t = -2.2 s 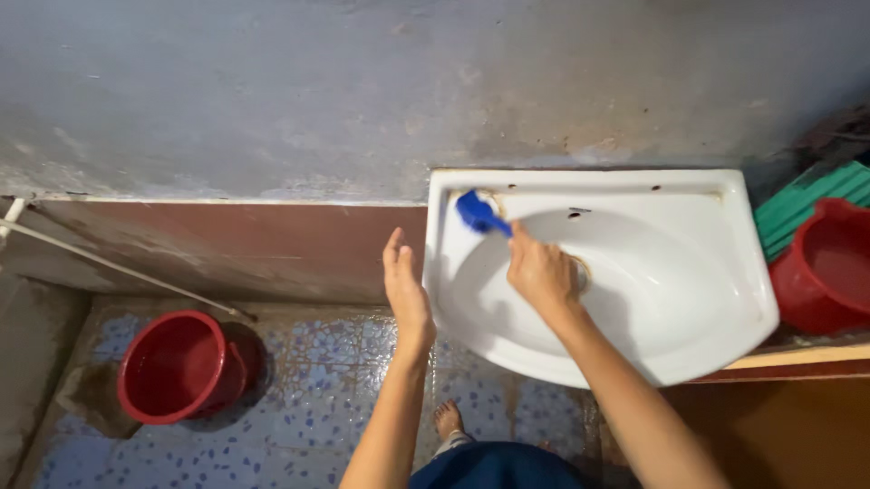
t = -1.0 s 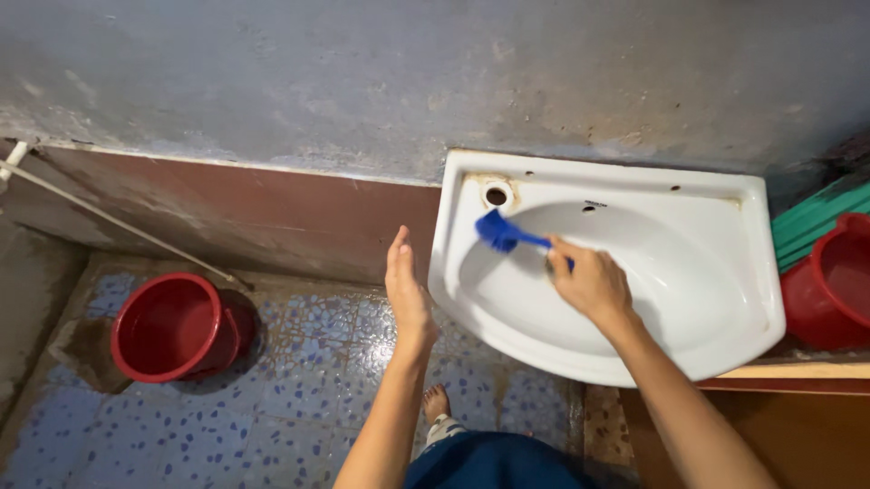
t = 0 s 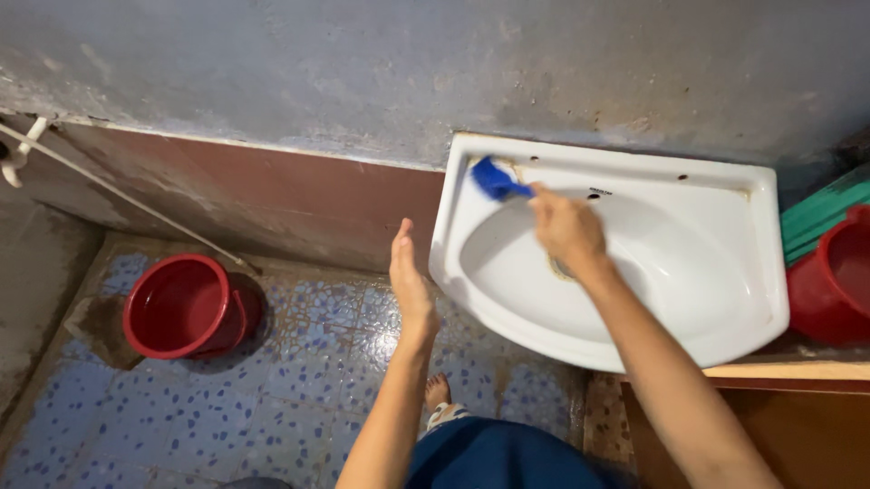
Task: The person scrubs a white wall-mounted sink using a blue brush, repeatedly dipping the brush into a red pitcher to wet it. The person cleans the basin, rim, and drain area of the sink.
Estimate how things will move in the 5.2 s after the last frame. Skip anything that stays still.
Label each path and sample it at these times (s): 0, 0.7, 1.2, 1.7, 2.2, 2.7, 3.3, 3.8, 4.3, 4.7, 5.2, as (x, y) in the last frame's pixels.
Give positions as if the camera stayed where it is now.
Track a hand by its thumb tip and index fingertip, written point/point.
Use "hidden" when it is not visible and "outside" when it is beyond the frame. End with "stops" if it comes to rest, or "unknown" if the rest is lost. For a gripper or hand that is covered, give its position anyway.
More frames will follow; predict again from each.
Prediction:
blue scrub brush: (506, 183) (477, 256) (464, 228) (464, 222) (469, 212) (470, 206) (487, 175) (492, 179) (612, 200) (556, 204) (714, 224)
left hand: (405, 240)/(409, 220) (383, 263)/(379, 239) (386, 264)/(383, 239) (396, 254)/(396, 231) (389, 258)/(389, 232) (398, 248)/(399, 221) (407, 247)/(414, 219) (421, 250)/(425, 222) (472, 236)/(475, 208) (537, 214)/(541, 191) (561, 229)/(559, 209)
right hand: (539, 201)/(535, 186) (520, 282)/(514, 260) (507, 249)/(494, 225) (508, 233)/(498, 220) (514, 227)/(501, 208) (509, 227)/(502, 206) (513, 199)/(509, 179) (517, 215)/(510, 182) (644, 235)/(638, 216) (587, 245)/(581, 216) (738, 267)/(737, 240)

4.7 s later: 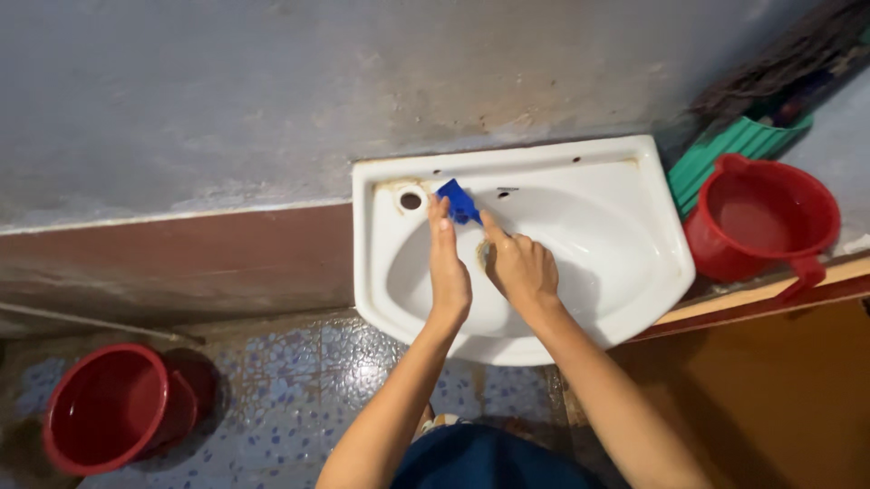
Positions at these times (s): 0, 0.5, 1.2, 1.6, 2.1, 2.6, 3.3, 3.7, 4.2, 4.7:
blue scrub brush: (465, 206) (609, 194) (650, 210) (646, 214) (631, 212) (534, 190) (409, 195) (392, 229) (385, 219) (388, 206)
left hand: (441, 224)/(444, 198) (469, 232)/(467, 211) (521, 246)/(521, 228) (552, 251)/(554, 235) (534, 257)/(531, 241) (471, 254)/(482, 239) (357, 276)/(363, 246) (326, 289)/(332, 256) (339, 282)/(348, 251) (330, 288)/(340, 257)
right hand: (503, 239)/(491, 212) (637, 229)/(632, 204) (668, 243)/(664, 222) (660, 252)/(659, 217) (646, 239)/(649, 214) (560, 219)/(555, 210) (439, 227)/(424, 197) (410, 258)/(409, 225) (401, 242)/(398, 216) (402, 233)/(405, 208)

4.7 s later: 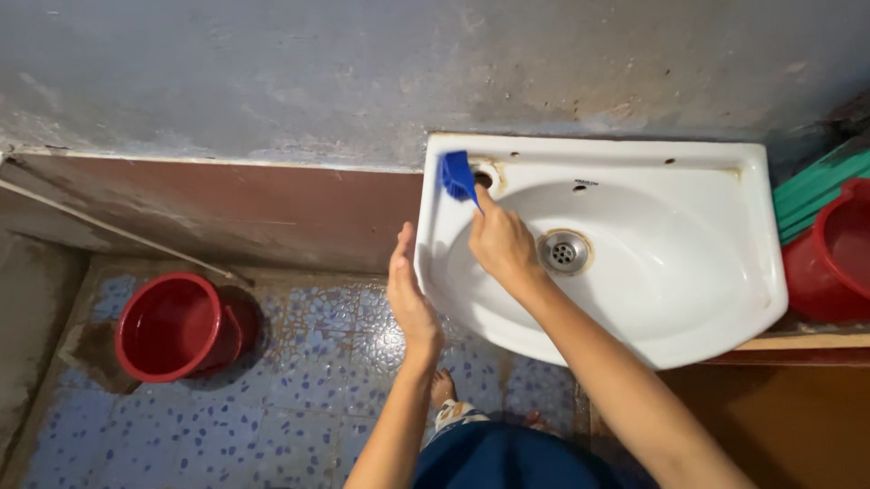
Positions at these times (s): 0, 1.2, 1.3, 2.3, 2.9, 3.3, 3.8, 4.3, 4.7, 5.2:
blue scrub brush: (465, 183) (460, 249) (464, 228) (451, 233) (465, 178) (458, 207) (454, 208) (444, 216) (440, 239) (441, 239)
left hand: (399, 258)/(410, 228) (411, 258)/(424, 231) (431, 262)/(439, 236) (450, 292)/(445, 246) (462, 232)/(459, 193) (453, 261)/(452, 218) (449, 259)/(447, 217) (437, 272)/(432, 227) (429, 289)/(425, 250) (429, 299)/(427, 256)
right hand: (476, 214)/(481, 188) (481, 279)/(477, 247) (485, 260)/(482, 230) (559, 269)/(542, 250) (586, 250)/(571, 234) (588, 256)/(568, 243) (551, 278)/(552, 253) (536, 288)/(532, 266) (548, 291)/(545, 264) (567, 285)/(557, 258)

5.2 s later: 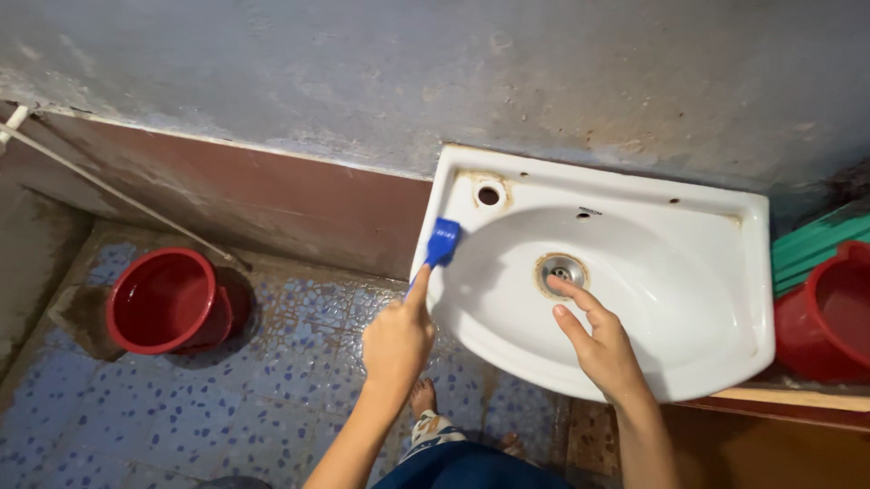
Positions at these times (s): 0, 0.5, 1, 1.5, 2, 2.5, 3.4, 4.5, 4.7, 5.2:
blue scrub brush: (438, 250) (440, 249) (448, 245) (445, 254) (539, 233) (671, 212) (624, 201) (729, 223) (594, 199) (603, 195)
left hand: (419, 307)/(423, 265) (424, 302)/(430, 263) (434, 293)/(438, 259) (430, 296)/(434, 263) (517, 276)/(488, 236) (528, 280)/(504, 235) (555, 249)/(548, 213) (582, 251)/(574, 217) (593, 250)/(585, 217) (576, 251)/(566, 217)
right hand: (554, 309)/(548, 282) (564, 308)/(552, 284) (553, 307)/(541, 288) (548, 316)/(539, 294) (528, 276)/(517, 272) (671, 247)/(661, 248) (641, 238)/(637, 249) (734, 246)/(716, 263) (609, 232)/(606, 249) (613, 232)/(608, 246)

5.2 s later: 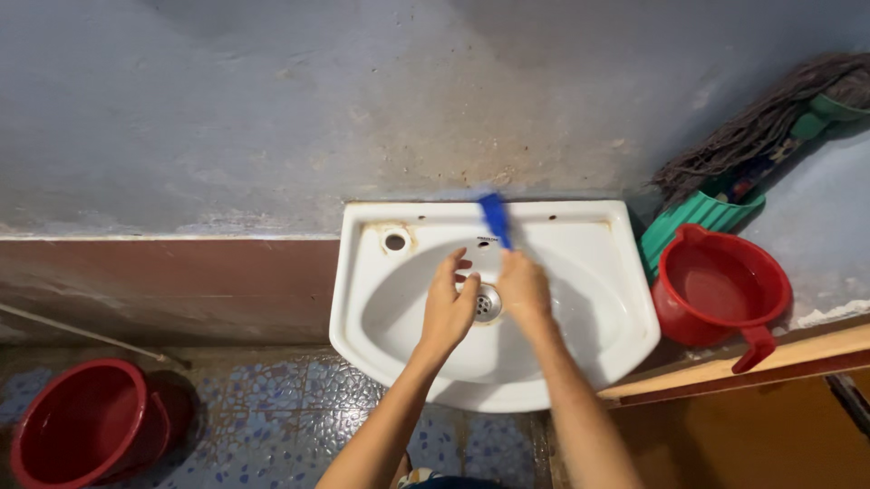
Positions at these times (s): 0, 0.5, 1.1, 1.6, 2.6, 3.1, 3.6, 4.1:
blue scrub brush: (498, 223) (504, 231) (505, 230) (487, 227) (510, 229) (528, 227) (551, 222) (459, 227)
left hand: (474, 277)/(462, 249) (477, 263)/(467, 236) (487, 256)/(476, 230) (484, 251)/(474, 227) (489, 263)/(481, 238) (505, 267)/(498, 241) (497, 272)/(491, 245) (444, 271)/(434, 247)
right hand: (512, 254)/(512, 266) (514, 267)/(512, 271) (517, 263)/(517, 277) (502, 261)/(501, 272) (526, 266)/(525, 278) (541, 258)/(538, 267) (560, 250)/(555, 259) (480, 261)/(476, 262)

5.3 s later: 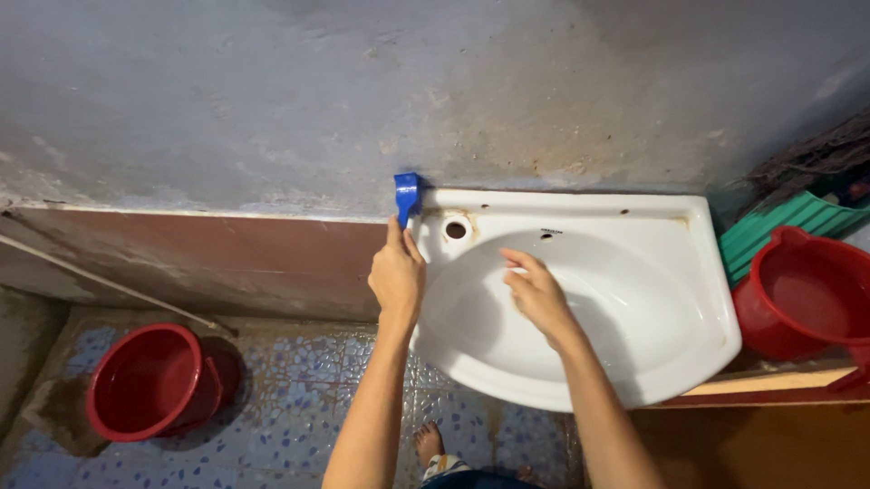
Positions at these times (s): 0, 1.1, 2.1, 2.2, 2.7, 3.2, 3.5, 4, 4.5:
blue scrub brush: (405, 201) (485, 210) (443, 247) (417, 243) (429, 229) (433, 224) (433, 250) (459, 237) (442, 277)
left hand: (411, 236)/(402, 225) (475, 243)/(472, 216) (438, 280)/(435, 257) (414, 274)/(408, 251) (429, 260)/(423, 236) (432, 255)/(426, 230) (427, 281)/(423, 256) (458, 257)/(448, 249) (370, 273)/(378, 263)
right hand: (508, 278)/(502, 258) (573, 284)/(568, 269) (581, 286)/(570, 272) (581, 288)/(569, 275) (563, 298)/(549, 286) (551, 309)/(538, 299) (539, 310)/(528, 299) (466, 272)/(458, 280) (482, 274)/(480, 299)

